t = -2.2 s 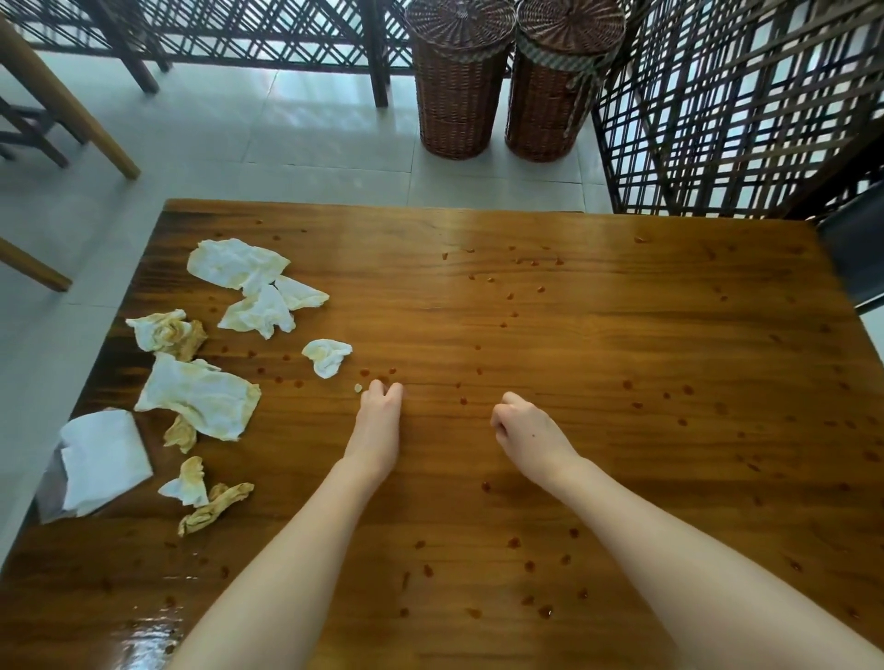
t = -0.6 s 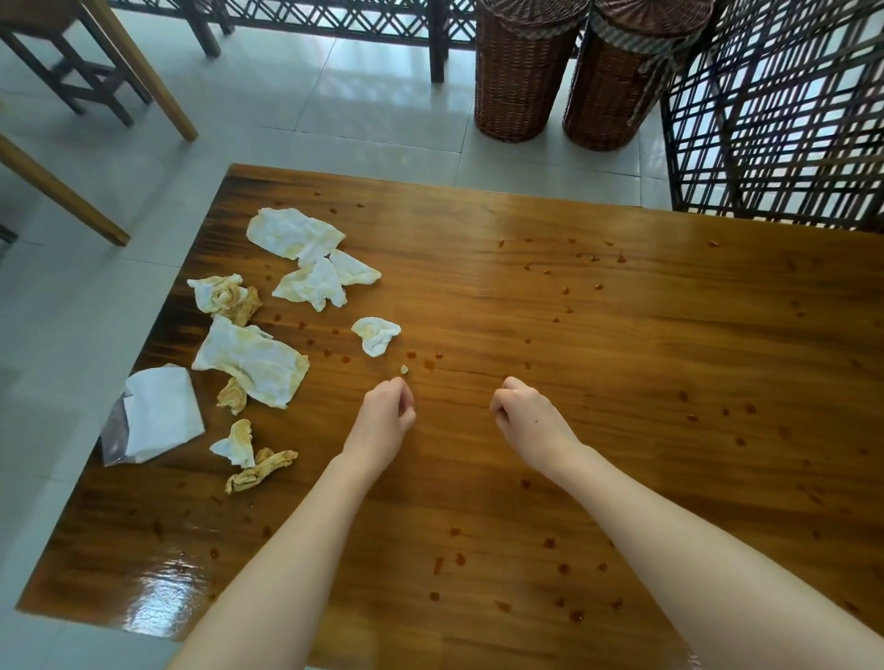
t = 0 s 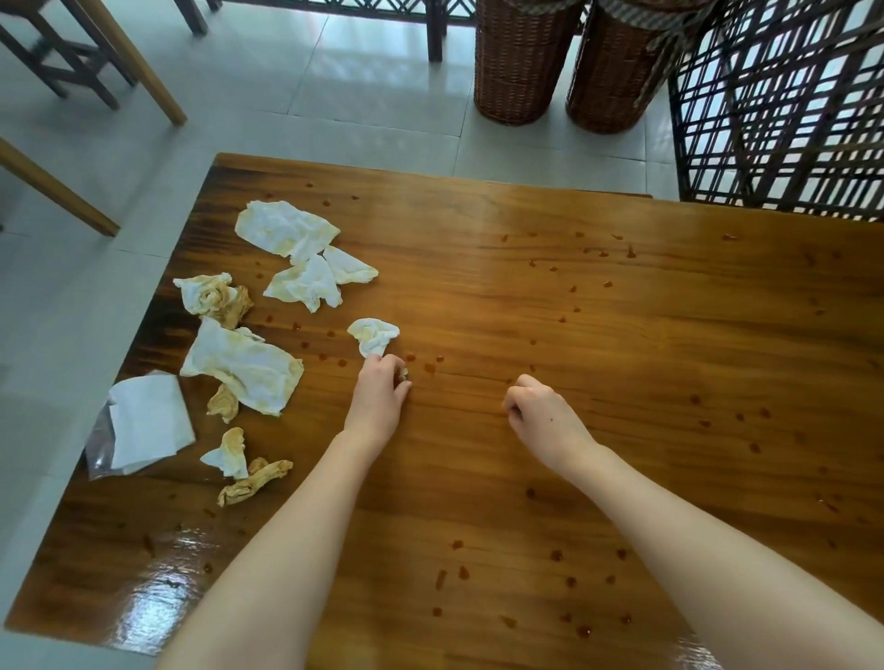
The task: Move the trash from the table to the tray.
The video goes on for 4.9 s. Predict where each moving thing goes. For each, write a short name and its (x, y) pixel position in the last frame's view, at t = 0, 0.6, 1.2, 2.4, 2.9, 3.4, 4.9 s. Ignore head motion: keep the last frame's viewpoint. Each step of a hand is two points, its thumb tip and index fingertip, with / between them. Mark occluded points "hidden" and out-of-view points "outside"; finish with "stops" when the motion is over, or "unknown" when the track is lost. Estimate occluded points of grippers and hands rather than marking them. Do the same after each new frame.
small white tissue: (373, 336) (372, 330) (391, 349) outside outside outside hidden
left hand: (406, 375)/(404, 362) (389, 359)/(397, 359) (377, 348)/(385, 349) (875, 607)/outside outside outside outside
right hand: (513, 405)/(507, 410) (505, 398)/(499, 406) (513, 392)/(507, 396) outside outside outside outside

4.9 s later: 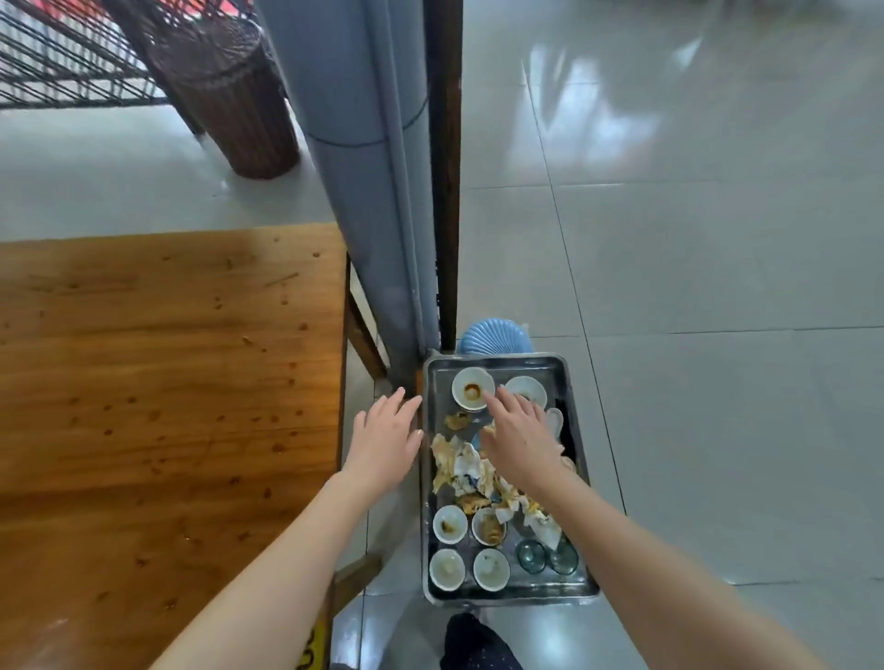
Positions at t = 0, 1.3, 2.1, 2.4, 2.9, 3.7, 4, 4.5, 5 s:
left hand: (420, 424)/(417, 389) outside outside outside outside outside outside outside outside
right hand: (480, 424)/(483, 384) outside outside outside outside outside outside outside outside

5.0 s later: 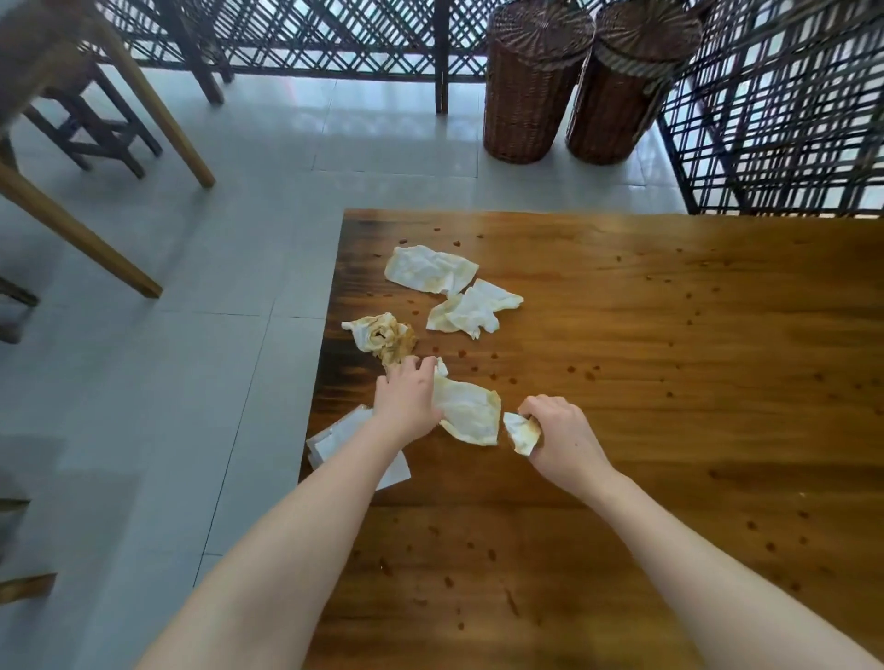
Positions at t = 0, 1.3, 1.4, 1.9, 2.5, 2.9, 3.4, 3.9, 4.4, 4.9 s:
small white and yellow tissue: (521, 432) (534, 394) (528, 381) (497, 331) (487, 326) (554, 356) (774, 466) outside outside outside
large stained napkin: (464, 407) (402, 354) (400, 344) (414, 306) (400, 317) (459, 336) (639, 412) outside outside outside
crumpled brown and white tissue: (383, 337) (401, 331) (398, 320) (407, 283) (393, 294) (457, 311) (645, 381) outside outside outside
ragged white napkin: (472, 308) (472, 308) (472, 308) (472, 308) (471, 311) (534, 330) (738, 417) outside outside outside
left hand: (442, 402)/(433, 353) (396, 353)/(396, 323) (392, 341)/(393, 313) (403, 304)/(407, 260) (390, 314)/(391, 272) (445, 328)/(458, 286) (612, 392)/(641, 360) (879, 498)/outside outside outside
right hand: (519, 433)/(518, 426) (532, 401)/(530, 385) (527, 388)/(524, 372) (497, 332)/(496, 322) (508, 324)/(493, 315) (570, 360)/(558, 343) (788, 475)/(786, 454) outside outside outside

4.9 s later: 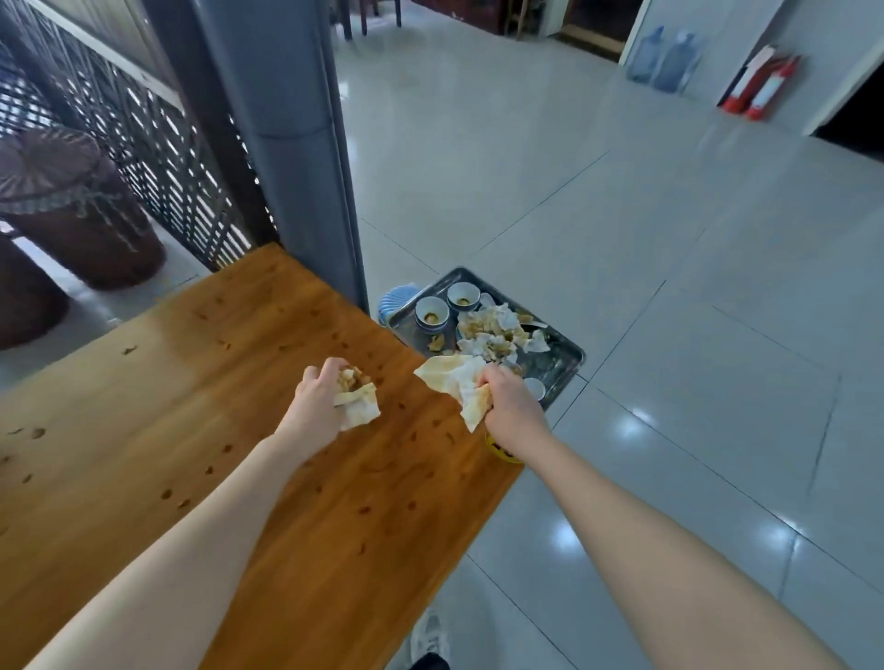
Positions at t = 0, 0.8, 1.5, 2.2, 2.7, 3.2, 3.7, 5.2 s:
small white and yellow tissue: (475, 407) (521, 322) hidden hidden hidden hidden hidden hidden
large stained napkin: (358, 406) (463, 324) (487, 286) hidden hidden hidden hidden hidden
crumpled brown and white tissue: (352, 378) (454, 307) hidden hidden hidden hidden hidden hidden
ragged white napkin: (450, 377) (498, 309) (511, 291) hidden hidden hidden hidden hidden
left hand: (340, 399)/(350, 361) (449, 322)/(449, 296) (495, 301)/(469, 263) (397, 316)/(379, 296) (316, 470)/(289, 443) (349, 535)/(323, 501) (504, 466)/(473, 439) (560, 223)/(542, 215)
right hand: (493, 402)/(477, 389) (538, 320)/(522, 310) (523, 314)/(513, 292) (468, 287)/(452, 275) (412, 376)/(387, 364) (458, 428)/(432, 415) (593, 355)/(565, 345) (619, 178)/(604, 176)

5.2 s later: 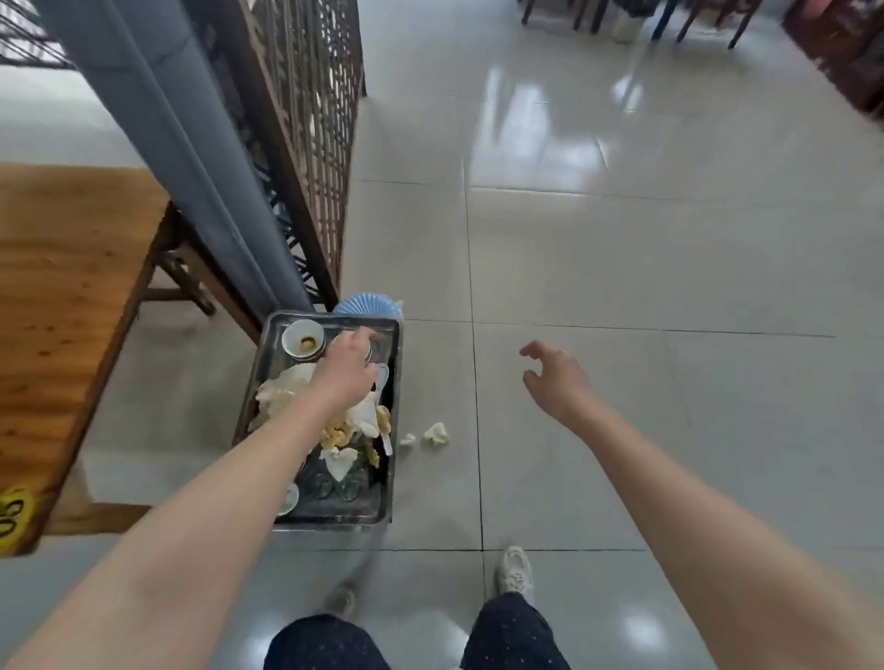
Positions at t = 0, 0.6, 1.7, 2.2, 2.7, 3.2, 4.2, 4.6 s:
crumpled yellowish tissue wad: (437, 434) (437, 434) (437, 434) (434, 435) (441, 433) (465, 423) (501, 411) (456, 401)
tiny white tissue wad: (409, 441) (409, 441) (409, 441) (409, 441) (409, 441) (409, 440) (450, 448) (380, 453)
left hand: (374, 362)/(373, 336) (437, 412)/(427, 389) (423, 446)/(418, 434) (416, 468)/(410, 457) (416, 460)/(410, 448) (412, 448)/(413, 438) (447, 451)/(449, 444) (378, 457)/(376, 443)
right hand: (533, 371)/(524, 352) (514, 388)/(497, 374) (448, 430)/(435, 424) (441, 444)/(429, 434) (450, 434)/(444, 434) (474, 424)/(468, 422) (503, 414)/(496, 410) (466, 402)/(450, 399)

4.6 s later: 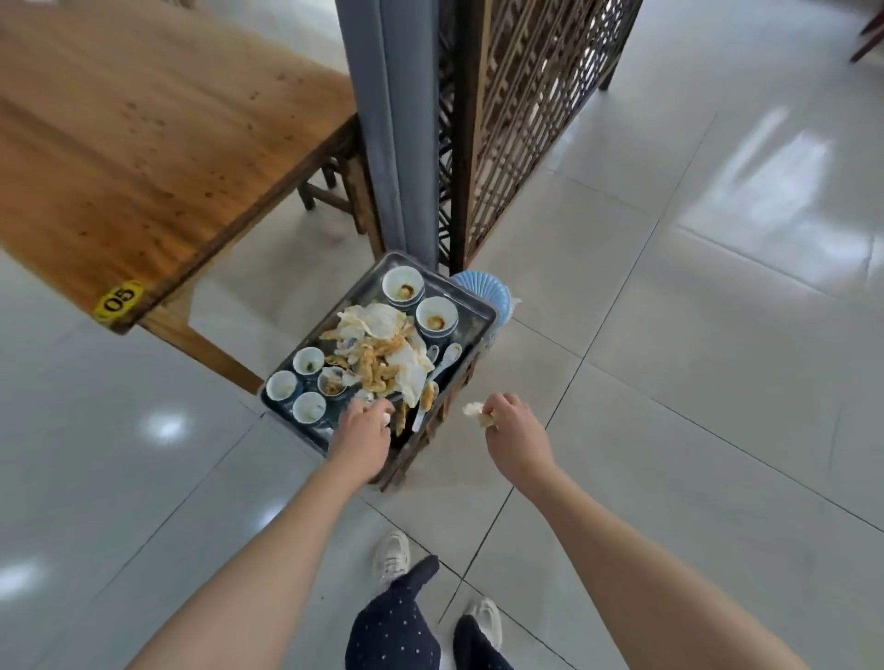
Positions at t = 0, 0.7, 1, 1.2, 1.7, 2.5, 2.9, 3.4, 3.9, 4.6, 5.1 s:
left hand: (383, 420)/(391, 406) (319, 340)/(326, 298) (278, 330)/(287, 298) (226, 345)/(233, 312) outside outside outside outside outside outside outside
right hand: (498, 423)/(484, 410) (380, 330)/(381, 302) (366, 333)/(368, 301) (345, 336)/(341, 307) (150, 312)/(129, 287) outside outside outside outside outside outside

